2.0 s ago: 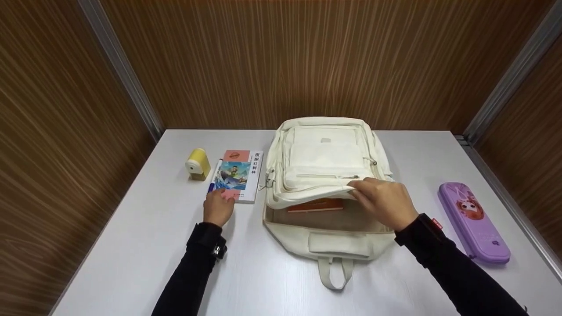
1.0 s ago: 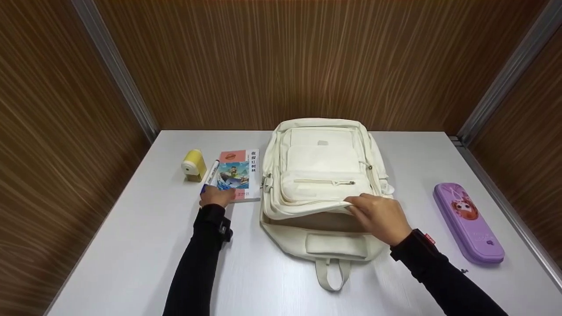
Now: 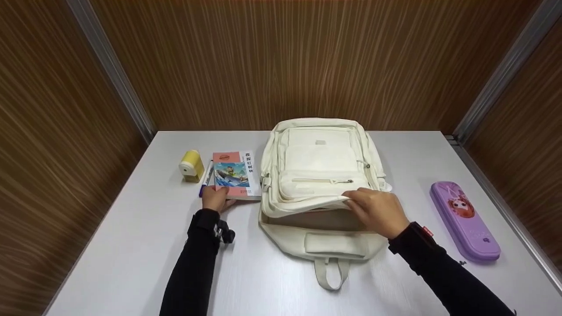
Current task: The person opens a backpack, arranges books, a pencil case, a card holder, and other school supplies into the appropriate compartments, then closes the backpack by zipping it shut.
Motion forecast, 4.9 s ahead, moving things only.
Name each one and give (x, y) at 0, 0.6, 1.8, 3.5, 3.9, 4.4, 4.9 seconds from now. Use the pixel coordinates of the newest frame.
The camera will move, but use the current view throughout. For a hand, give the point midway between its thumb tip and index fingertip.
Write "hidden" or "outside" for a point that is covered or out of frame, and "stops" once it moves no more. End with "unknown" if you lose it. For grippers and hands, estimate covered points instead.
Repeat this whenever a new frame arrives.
pink and white illustrated book: (235, 176) (234, 186) (259, 236) hidden hidden hidden hidden
left hand: (230, 184) (219, 194) (231, 234) unknown
right hand: (351, 198) (351, 183) (349, 173) (351, 180) (351, 182) (350, 196) (346, 229)

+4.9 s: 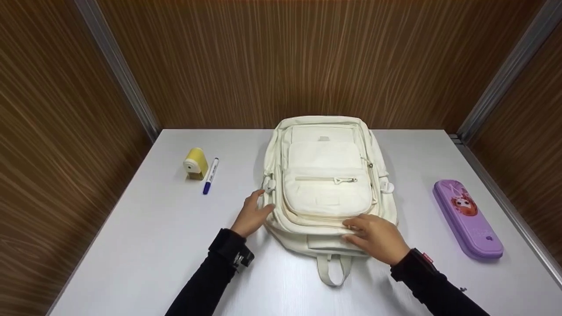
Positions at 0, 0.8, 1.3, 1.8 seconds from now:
left hand: (274, 196) (288, 205) (296, 231) (302, 248)
right hand: (350, 226) (362, 220) (369, 215) (376, 205)

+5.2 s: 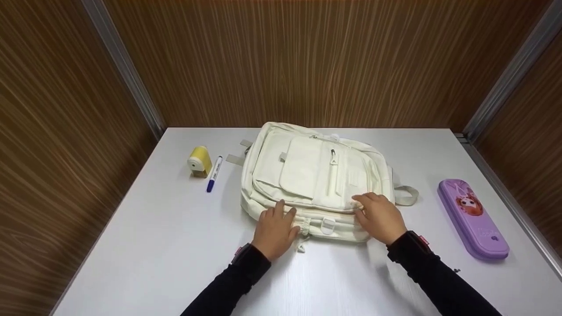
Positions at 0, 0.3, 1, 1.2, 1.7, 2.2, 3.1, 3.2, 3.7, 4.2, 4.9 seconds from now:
left hand: (301, 215) (301, 215) (300, 214) (302, 214) (305, 215) (302, 217) (283, 209) (280, 207) (272, 197) (303, 214) (328, 234)
right hand: (359, 204) (342, 224) (312, 244) (315, 240) (316, 241) (327, 245) (356, 245) (359, 246) (368, 245) (362, 245) (361, 243)

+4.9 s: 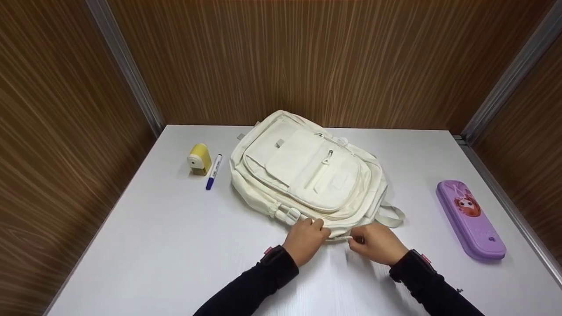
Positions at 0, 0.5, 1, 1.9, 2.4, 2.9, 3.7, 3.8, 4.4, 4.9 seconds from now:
cream backpack: (307, 176) (306, 176) (302, 179) (296, 180) (296, 180) (296, 180) (293, 179) stops
left hand: (328, 232) (316, 235) (298, 237) (249, 220) (276, 209) (338, 225) (329, 234) (327, 236) (310, 240) (292, 244)
right hand: (361, 242) (356, 242) (364, 238) (377, 233) (363, 245) (359, 244) (363, 236) (364, 236) (374, 232) (367, 229)

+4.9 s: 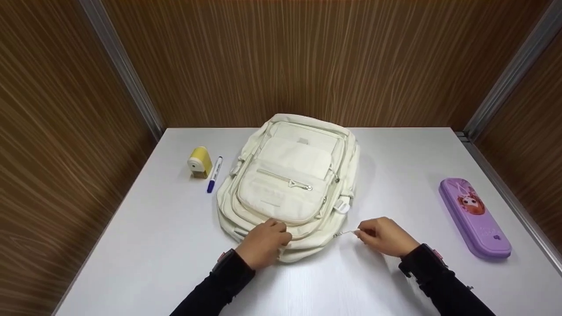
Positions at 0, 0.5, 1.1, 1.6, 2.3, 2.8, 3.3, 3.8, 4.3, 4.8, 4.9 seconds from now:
left hand: (284, 246) (265, 245) (246, 241) (248, 239) (248, 239) (247, 239) (247, 239) (246, 238) (245, 240) (250, 241) (251, 241)
right hand: (364, 236) (362, 227) (359, 223) (354, 221) (332, 179) (329, 180) (336, 184) (345, 196) (340, 207) (335, 212) (334, 212)

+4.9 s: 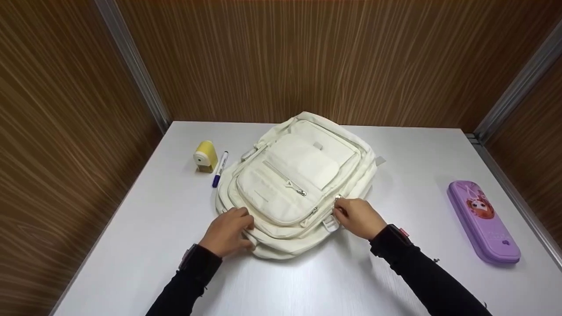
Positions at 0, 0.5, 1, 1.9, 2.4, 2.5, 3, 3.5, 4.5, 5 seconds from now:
cream backpack: (295, 183) (301, 181) (302, 180) (304, 180) (304, 179) (304, 179) (307, 180) (313, 179) (325, 180) (326, 180)
left hand: (257, 238) (275, 240) (290, 241) (284, 231) (264, 220) (265, 221) (276, 226) (295, 234) (333, 242) (298, 214)
right hand: (341, 211) (331, 225) (335, 228) (339, 234) (345, 230) (346, 230) (347, 231) (336, 234) (326, 243) (331, 246)

